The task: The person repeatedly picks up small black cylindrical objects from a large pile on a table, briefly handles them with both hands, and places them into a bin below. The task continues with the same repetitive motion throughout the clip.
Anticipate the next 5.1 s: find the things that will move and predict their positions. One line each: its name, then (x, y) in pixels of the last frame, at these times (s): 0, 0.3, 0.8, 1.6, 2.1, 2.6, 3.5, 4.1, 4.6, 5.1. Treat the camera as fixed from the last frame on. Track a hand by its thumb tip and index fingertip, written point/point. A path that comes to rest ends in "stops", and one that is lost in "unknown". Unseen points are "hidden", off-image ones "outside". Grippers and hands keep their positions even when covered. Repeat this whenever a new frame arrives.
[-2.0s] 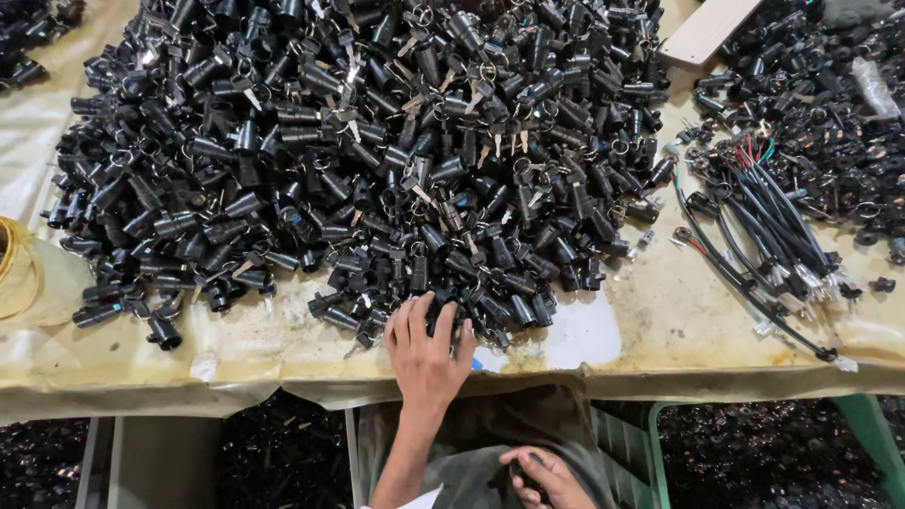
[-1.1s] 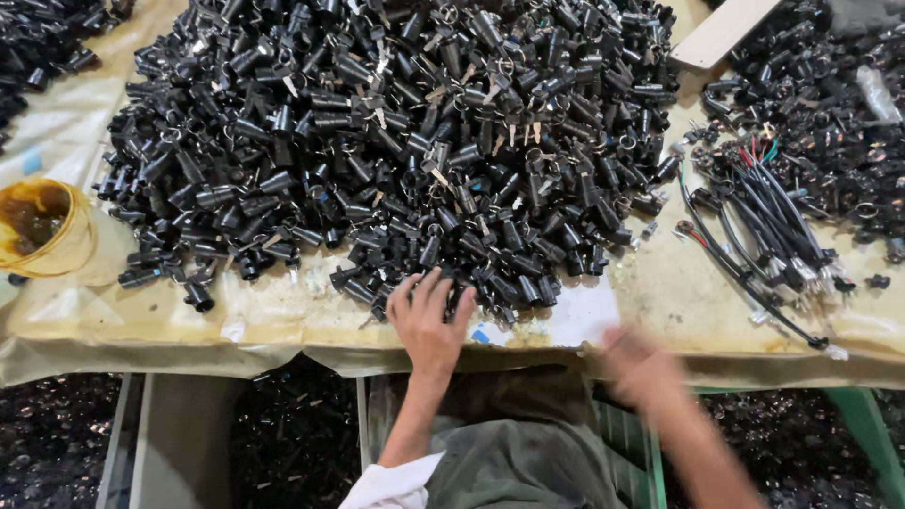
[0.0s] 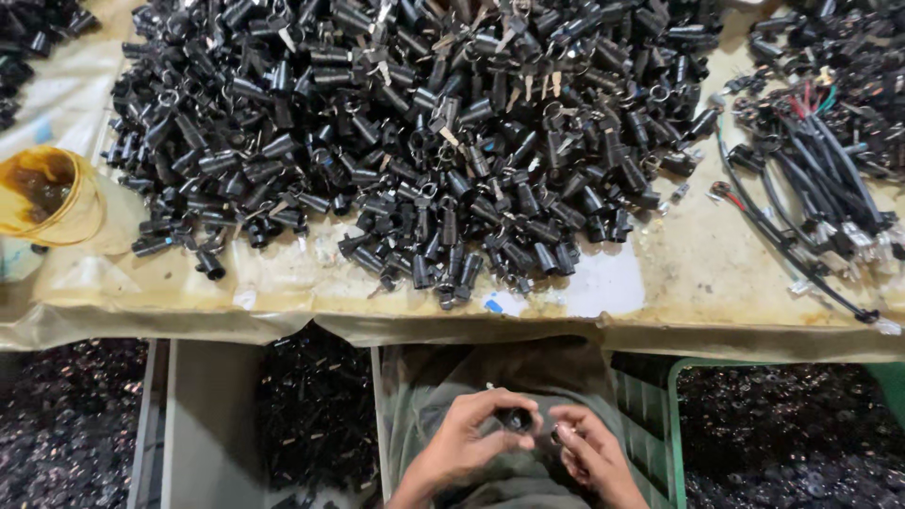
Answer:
black cylindrical key lock: hidden hidden hidden hidden (505, 377) (510, 417) hidden hidden hidden hidden
black cylindrical key lock: (420, 271) (420, 271) (420, 271) (420, 271) (420, 271) (420, 271) (420, 271) (414, 265) (445, 309) (506, 401)
handful of small black switch parts: (563, 436) (555, 407) (556, 425) (532, 418) (544, 443) (558, 413) (538, 418) (523, 412) (527, 399) (540, 383)
left hand: (524, 432)/(524, 394) (523, 431)/(524, 379) (522, 441)/(522, 402) (483, 293)/(461, 266) (504, 380)/(510, 349) (520, 436)/(519, 382) (313, 386)/(299, 379) (432, 266)/(406, 273) (467, 322)/(443, 298) (520, 423)/(513, 369)
right hand: (557, 419)/(546, 407) (549, 411)/(553, 406) (527, 420)/(526, 420) (540, 405)/(515, 404) (532, 435)/(525, 419) (533, 425)/(530, 418) (522, 390)/(505, 386) (515, 399)/(498, 384) (522, 408)/(518, 396) (542, 393)/(546, 387)

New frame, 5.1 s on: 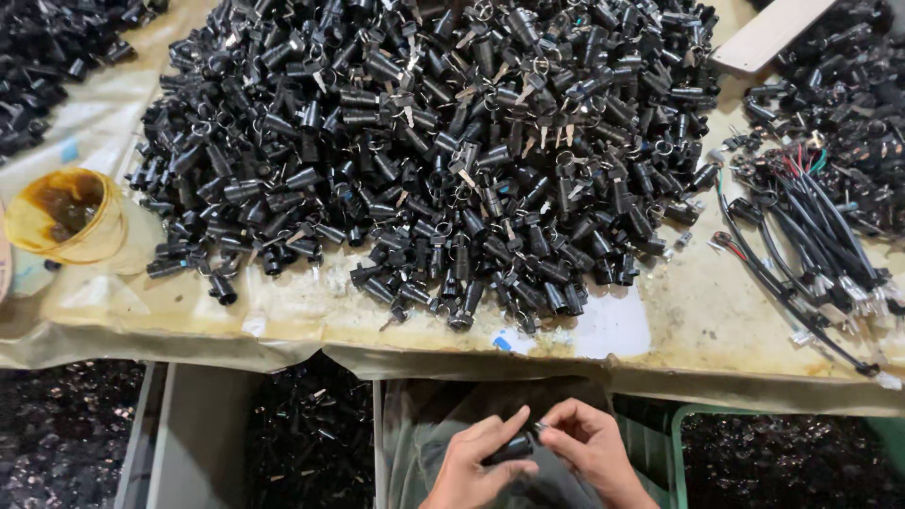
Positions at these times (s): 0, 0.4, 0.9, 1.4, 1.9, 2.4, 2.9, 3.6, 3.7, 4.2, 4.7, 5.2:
black cylindrical key lock: (470, 300) (470, 300) (470, 300) (461, 292) (431, 325) (515, 464) (523, 466) hidden hidden hidden hidden hidden
handful of small black switch parts: (544, 430) (551, 454) (575, 475) (543, 466) (561, 480) (559, 467) (557, 472) hidden hidden hidden hidden hidden
left hand: (525, 472)/(519, 414) (519, 475)/(520, 417) (405, 435)/(397, 424) (487, 303)/(466, 275) (440, 343)/(418, 316) (534, 489)/(530, 441) (531, 492)/(528, 431) (337, 403)/(322, 403) (343, 358)/(323, 352) (447, 239)/(414, 221) (473, 268)/(472, 245) (475, 291)/(471, 253)
right hand: (547, 441)/(550, 435) (539, 458)/(538, 451) (567, 454)/(548, 436) (556, 467)/(533, 450) (568, 464)/(541, 454) (563, 460)/(557, 452) (550, 470)/(547, 464) (680, 462)/(692, 455) (662, 473)/(679, 463) (654, 487)/(660, 469) (677, 435)/(677, 437) (797, 466)/(772, 440)

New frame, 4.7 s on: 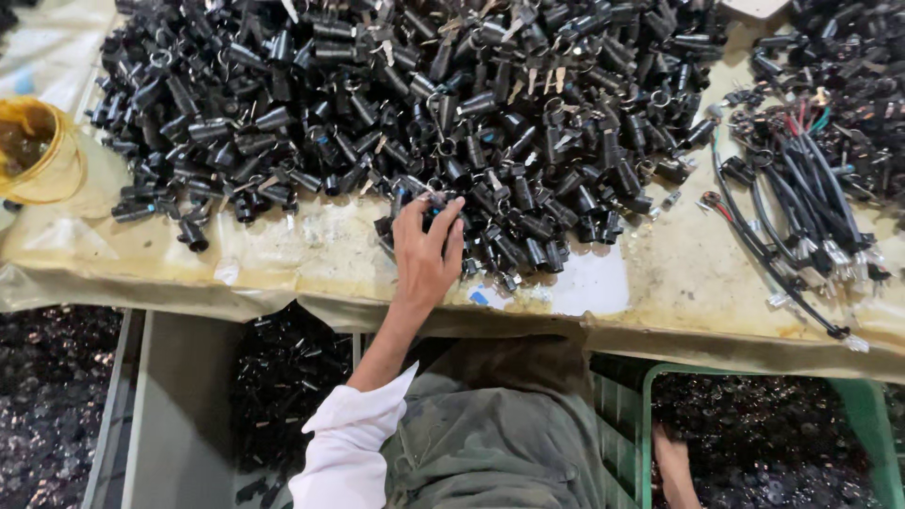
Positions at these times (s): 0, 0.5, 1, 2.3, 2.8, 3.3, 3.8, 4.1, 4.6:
black cylindrical key lock: hidden (442, 225) (440, 325) (491, 424) (426, 389) hidden hidden hidden hidden
black cylindrical key lock: hidden hidden hidden hidden hidden (410, 255) (425, 273) (477, 422) (490, 419)
handful of small black switch parts: hidden (727, 443) (575, 447) (538, 419) (510, 417) (500, 446) (528, 440) (543, 428) (534, 424)
left hand: (458, 224)/(457, 200) (459, 248)/(454, 207) (465, 332)/(440, 283) (492, 443)/(497, 384) (428, 395)/(418, 374) (418, 279)/(420, 248) (431, 303)/(414, 277) (499, 449)/(502, 398) (496, 438)/(501, 385)
right hand: (654, 395)/(655, 397) (766, 426)/(746, 401) (597, 416)/(579, 406) (514, 424)/(514, 416) (504, 409)/(491, 398) (509, 417)/(485, 415) (531, 415)/(506, 412) (521, 424)/(519, 414) (519, 418)/(520, 410)

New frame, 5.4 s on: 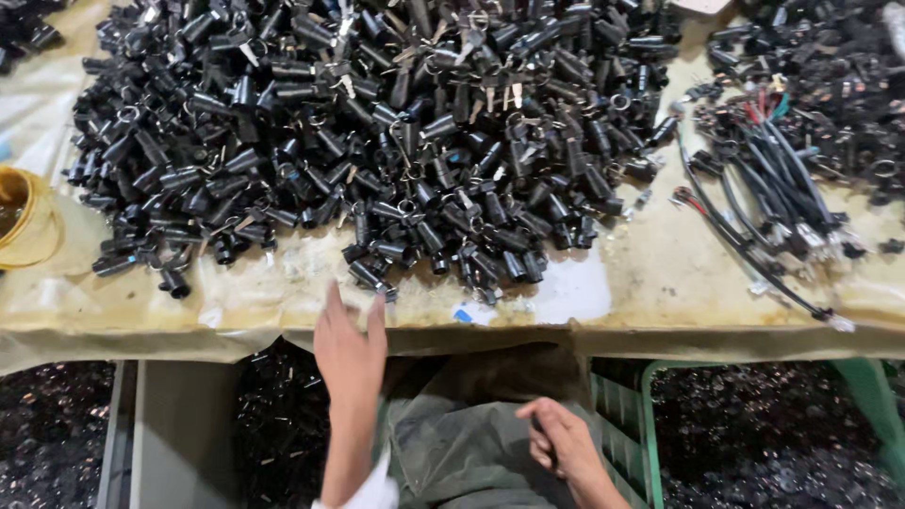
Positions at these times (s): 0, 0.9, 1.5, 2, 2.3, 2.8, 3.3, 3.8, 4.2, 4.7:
black cylindrical key lock: (366, 276) (472, 430) (487, 445) hidden hidden hidden hidden hidden hidden hidden
black cylindrical key lock: hidden (389, 276) (389, 276) (389, 276) (388, 273) (366, 306) (478, 419) (495, 439) hidden hidden
handful of small black switch parts: (546, 441) (533, 423) (540, 436) (528, 464) (528, 460) (518, 448) (524, 411) (538, 436) (530, 451) (505, 430)
left hand: (378, 306)/(335, 290) (495, 461)/(488, 406) (498, 463)/(496, 416) (366, 378)/(342, 365) (400, 278)/(375, 271) (379, 310)/(361, 285) (495, 437)/(486, 381) (511, 452)/(506, 407) (347, 390)/(325, 378) (385, 263)/(368, 245)
right hand: (551, 405)/(531, 416) (523, 422)/(519, 418) (507, 438)/(508, 435) (516, 417)/(490, 428) (523, 425)/(488, 433) (523, 428)/(499, 429) (511, 420)/(515, 413) (508, 431)/(505, 427) (515, 427)/(497, 412) (507, 417)/(488, 408)

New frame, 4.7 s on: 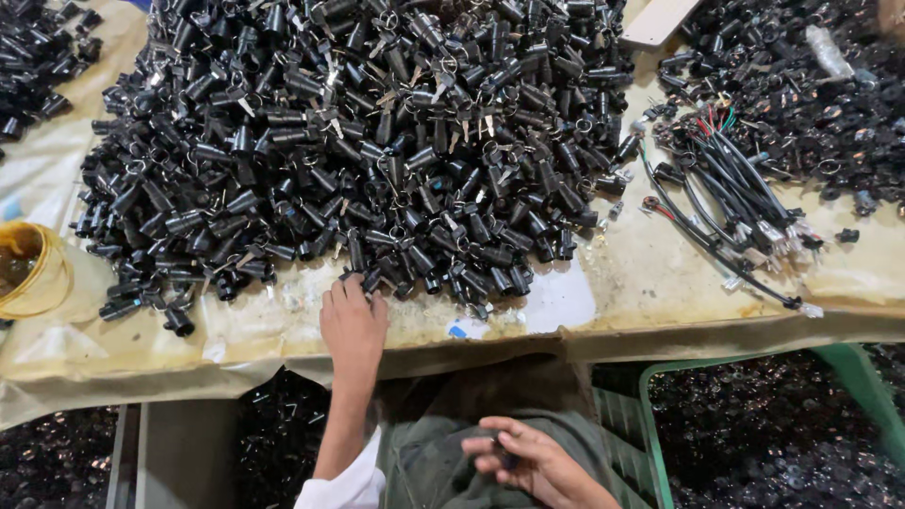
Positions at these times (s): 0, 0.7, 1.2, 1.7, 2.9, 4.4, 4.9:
black cylindrical key lock: (368, 284) (431, 396) (498, 459) (504, 460) hidden hidden hidden
black cylindrical key lock: hidden (358, 285) (358, 285) (358, 285) (356, 278) (487, 450) hidden
handful of small black switch parts: (506, 452) (547, 488) (544, 457) (551, 456) (517, 443) (532, 450) hidden
left hand: (377, 294)/(360, 278) (434, 412)/(417, 389) (503, 476)/(504, 421) (512, 485)/(510, 427) (361, 295)/(342, 272) (489, 454)/(483, 419) (348, 309)/(318, 296)
right hand: (506, 438)/(488, 431) (534, 471)/(523, 459) (533, 468)/(529, 458) (524, 465)/(524, 457) (501, 451)/(493, 438) (544, 445)/(534, 437) (643, 425)/(660, 381)

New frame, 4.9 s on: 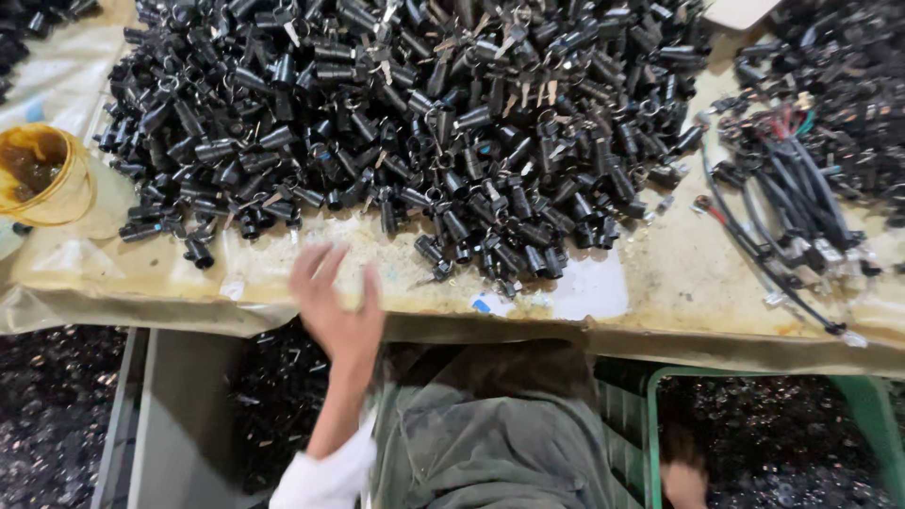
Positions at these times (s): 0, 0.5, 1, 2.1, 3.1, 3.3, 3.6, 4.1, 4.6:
black cylindrical key lock: hidden hidden (432, 200) (510, 366) (494, 399) (518, 409) (512, 428) (509, 444) (489, 435)
handful of small black switch parts: hidden hidden (692, 431) (734, 429) (552, 416) (565, 406) (554, 425) (556, 441) (546, 428)
left hand: (373, 267)/(345, 249) (488, 155)/(472, 125) (454, 205)/(436, 185) (507, 382)/(512, 337) (517, 419)/(513, 376) (527, 430)/(527, 375) (518, 449)/(518, 394) (515, 461)/(514, 410) (500, 441)/(493, 408)
right hand: (644, 424)/(669, 385) (635, 422)/(653, 417) (686, 401)/(685, 391) (738, 413)/(716, 395) (546, 401)/(534, 399) (540, 405)/(544, 402) (532, 431)/(530, 421) (529, 440)/(528, 427) (525, 420)/(519, 416)

